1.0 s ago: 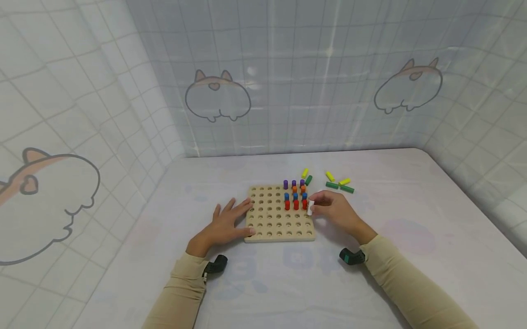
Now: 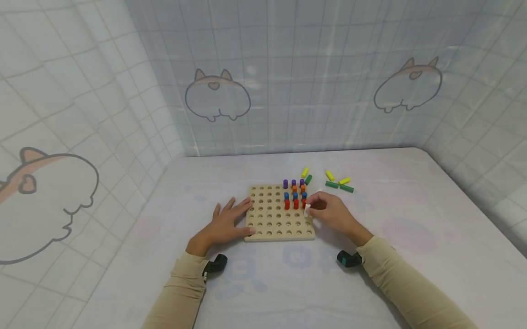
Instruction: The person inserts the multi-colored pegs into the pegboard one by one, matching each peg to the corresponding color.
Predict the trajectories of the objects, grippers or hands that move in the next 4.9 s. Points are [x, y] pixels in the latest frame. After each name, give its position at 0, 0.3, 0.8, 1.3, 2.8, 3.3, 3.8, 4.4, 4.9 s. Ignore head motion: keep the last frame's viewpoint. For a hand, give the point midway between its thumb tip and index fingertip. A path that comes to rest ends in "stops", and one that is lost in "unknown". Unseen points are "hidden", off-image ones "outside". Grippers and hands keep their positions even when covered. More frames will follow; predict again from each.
right hand: [301, 209] [300, 209] [302, 207] [303, 205] [310, 195] [310, 197] [312, 192] [307, 187] [301, 189]

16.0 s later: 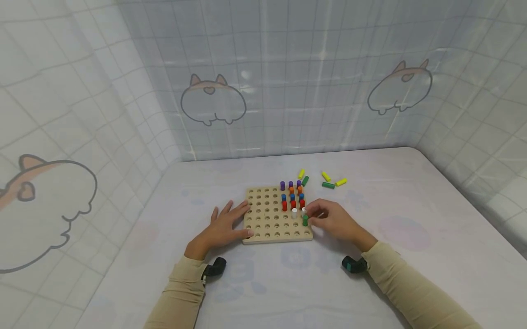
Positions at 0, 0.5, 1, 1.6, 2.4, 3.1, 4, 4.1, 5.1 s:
green peg: [329, 186] [329, 186] [329, 186] [326, 185] [327, 186] [325, 185] [318, 188] [317, 188] [304, 198]
right hand: [300, 218] [315, 200] [324, 184] [323, 183] [320, 187] [320, 182] [313, 184] [312, 184] [299, 196]

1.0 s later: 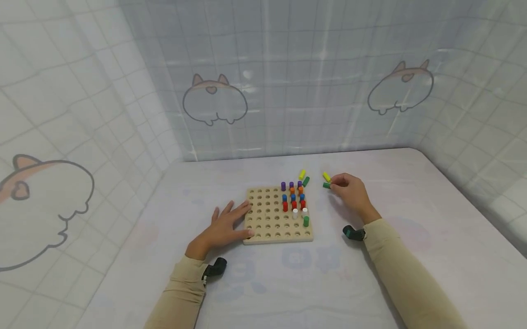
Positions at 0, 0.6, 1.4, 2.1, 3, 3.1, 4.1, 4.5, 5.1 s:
green peg: [327, 186] [327, 186] [329, 187] [326, 186] [319, 188] [318, 188] [305, 198] [302, 203] [299, 211]
right hand: [326, 185] [324, 184] [322, 188] [321, 183] [314, 185] [313, 185] [300, 196] [297, 201] [294, 210]

